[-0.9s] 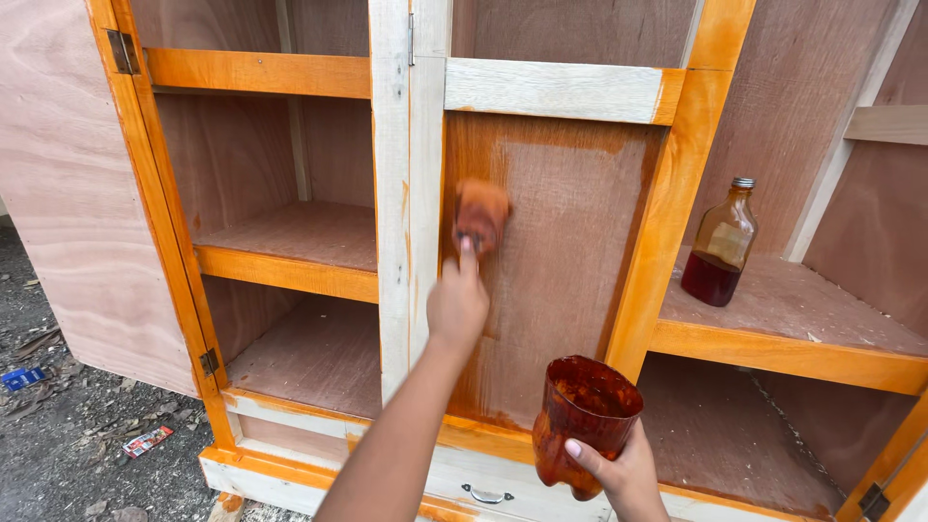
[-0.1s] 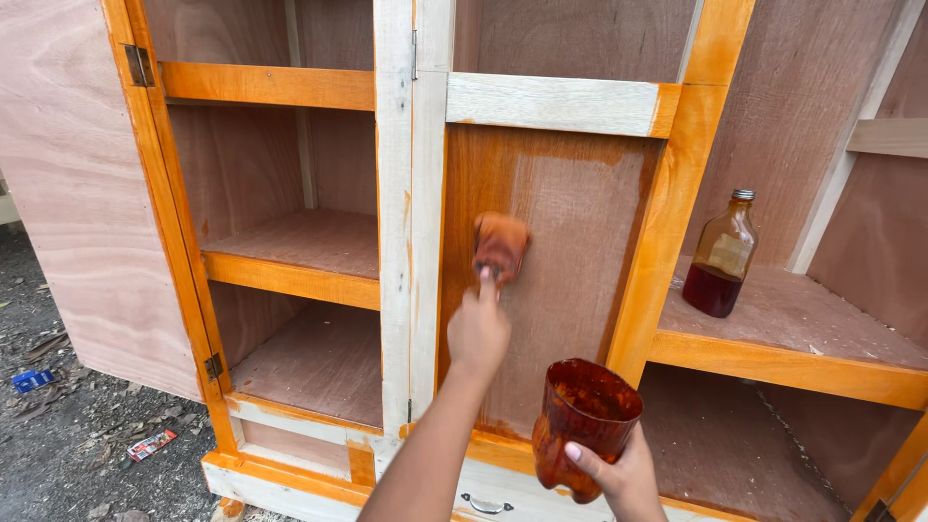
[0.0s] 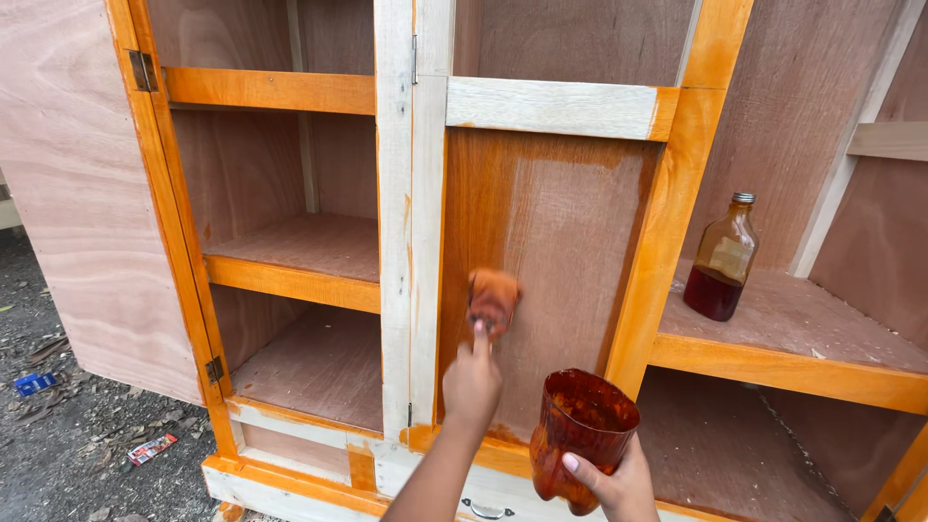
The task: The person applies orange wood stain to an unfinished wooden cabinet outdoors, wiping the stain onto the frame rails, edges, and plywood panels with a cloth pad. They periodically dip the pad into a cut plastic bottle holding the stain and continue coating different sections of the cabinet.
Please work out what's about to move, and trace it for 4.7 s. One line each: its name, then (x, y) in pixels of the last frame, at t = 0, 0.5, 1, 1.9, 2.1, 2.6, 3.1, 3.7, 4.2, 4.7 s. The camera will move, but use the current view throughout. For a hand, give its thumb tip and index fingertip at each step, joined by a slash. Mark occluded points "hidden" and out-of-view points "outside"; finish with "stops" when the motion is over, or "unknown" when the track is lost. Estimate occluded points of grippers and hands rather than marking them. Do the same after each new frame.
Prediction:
brush wrapped in a stained cloth pad: (492, 302) (504, 174) (480, 373) (486, 390) (501, 316) (500, 312) (513, 279) (532, 231) (547, 210) (521, 348)
cut plastic bottle of stain: (583, 439) (601, 439) (574, 467) (604, 481) (606, 463) (628, 461) (619, 440) (603, 414) (620, 404) (621, 423)
left hand: (488, 349)/(478, 320) (499, 228)/(489, 204) (478, 418)/(467, 389) (493, 387)/(467, 373) (499, 311)/(470, 303) (497, 365)/(491, 328) (507, 339)/(500, 301) (524, 294)/(519, 250) (538, 273)/(534, 235) (514, 402)/(508, 371)
right hand: (570, 454)/(597, 405) (588, 453)/(616, 408) (561, 483)/(586, 440) (591, 498)/(618, 454) (592, 483)/(619, 437) (616, 478)/(643, 428) (606, 458)/(635, 411) (588, 427)/(619, 388) (603, 421)/(636, 378) (611, 438)/(638, 398)

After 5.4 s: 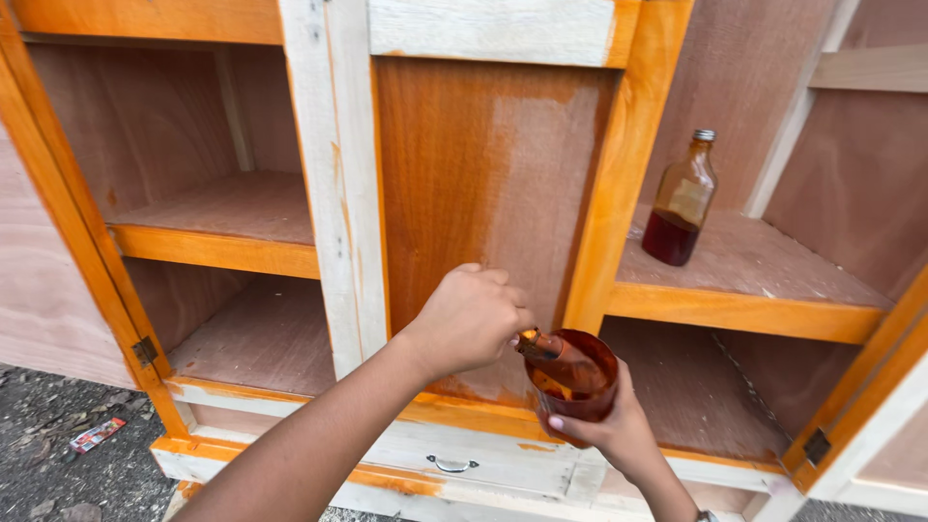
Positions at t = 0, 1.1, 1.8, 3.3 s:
brush wrapped in a stained cloth pad: (563, 362) (508, 299) (488, 189) (456, 409)
cut plastic bottle of stain: (574, 386) (563, 411) (577, 381) (567, 380)
left hand: (505, 335)/(512, 334) (461, 304)/(446, 296) (469, 279)/(462, 228) (447, 437)/(443, 429)
right hand: (557, 419)/(591, 355) (551, 425)/(578, 376) (566, 392)/(595, 351) (555, 399)/(580, 352)

